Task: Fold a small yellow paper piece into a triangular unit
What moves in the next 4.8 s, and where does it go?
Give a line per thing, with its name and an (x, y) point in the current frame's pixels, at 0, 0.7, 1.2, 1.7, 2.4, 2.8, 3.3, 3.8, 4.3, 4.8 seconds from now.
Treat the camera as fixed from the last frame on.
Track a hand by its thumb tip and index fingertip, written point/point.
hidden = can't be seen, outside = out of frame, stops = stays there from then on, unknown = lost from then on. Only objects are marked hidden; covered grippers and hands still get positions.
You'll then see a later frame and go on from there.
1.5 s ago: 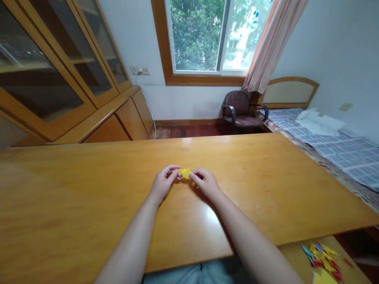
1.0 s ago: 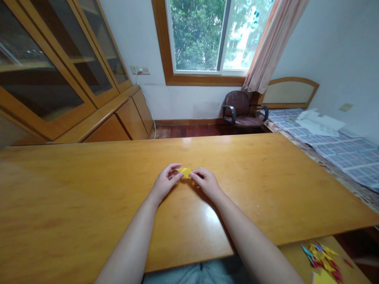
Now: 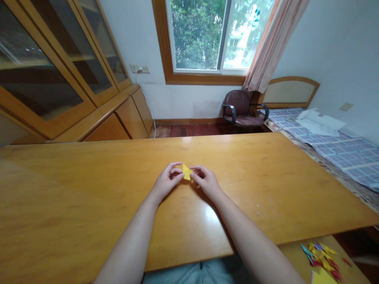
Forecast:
right hand: (191, 175)/(189, 170) (188, 181)/(184, 178) (190, 179)/(186, 180) (187, 180)/(185, 181) (189, 177)/(188, 178) stops

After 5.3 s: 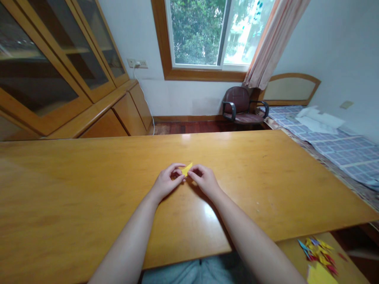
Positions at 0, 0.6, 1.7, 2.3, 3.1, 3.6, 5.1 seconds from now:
right hand: (189, 173)/(189, 175) (189, 173)/(189, 174) (188, 175)/(191, 169) (189, 174)/(189, 170) (188, 173)/(189, 174) (189, 173)/(189, 174) (188, 174)/(192, 167)

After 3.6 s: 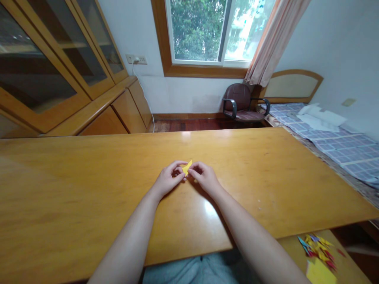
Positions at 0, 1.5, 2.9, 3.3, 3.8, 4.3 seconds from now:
right hand: (189, 171)/(189, 171) (189, 172)/(192, 165) (190, 171)/(194, 165) (189, 171)/(193, 166) (190, 171)/(194, 165) (188, 173)/(192, 162)

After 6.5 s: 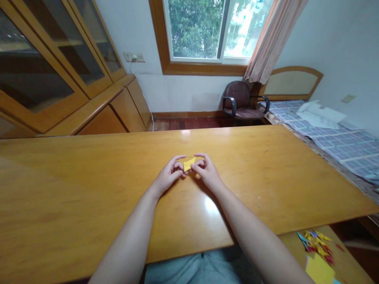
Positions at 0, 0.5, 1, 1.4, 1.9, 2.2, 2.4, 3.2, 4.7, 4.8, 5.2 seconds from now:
left hand: (184, 171)/(185, 158) (186, 172)/(186, 158) (186, 172)/(186, 158) (187, 173)/(187, 159) (183, 171)/(183, 157) (187, 171)/(185, 165) (187, 170)/(184, 169) stops
right hand: (191, 165)/(195, 157) (190, 167)/(193, 158) (191, 166)/(193, 158) (188, 170)/(191, 156) (191, 165)/(194, 155) (192, 165)/(195, 155) (191, 166)/(192, 158) (190, 167)/(190, 168) (191, 166)/(190, 165) (191, 166)/(190, 166) (191, 168)/(188, 168)

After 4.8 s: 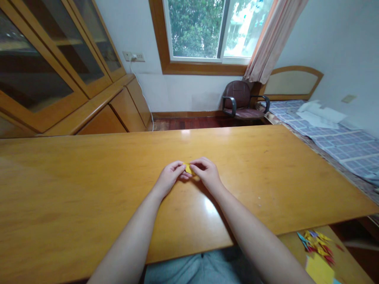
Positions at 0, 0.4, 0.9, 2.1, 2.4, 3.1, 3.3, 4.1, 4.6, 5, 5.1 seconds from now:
right hand: (191, 166)/(190, 166) (191, 168)/(188, 169) (190, 169)/(186, 168) (189, 168)/(189, 168) (190, 168)/(190, 166) (191, 168)/(192, 160) stops

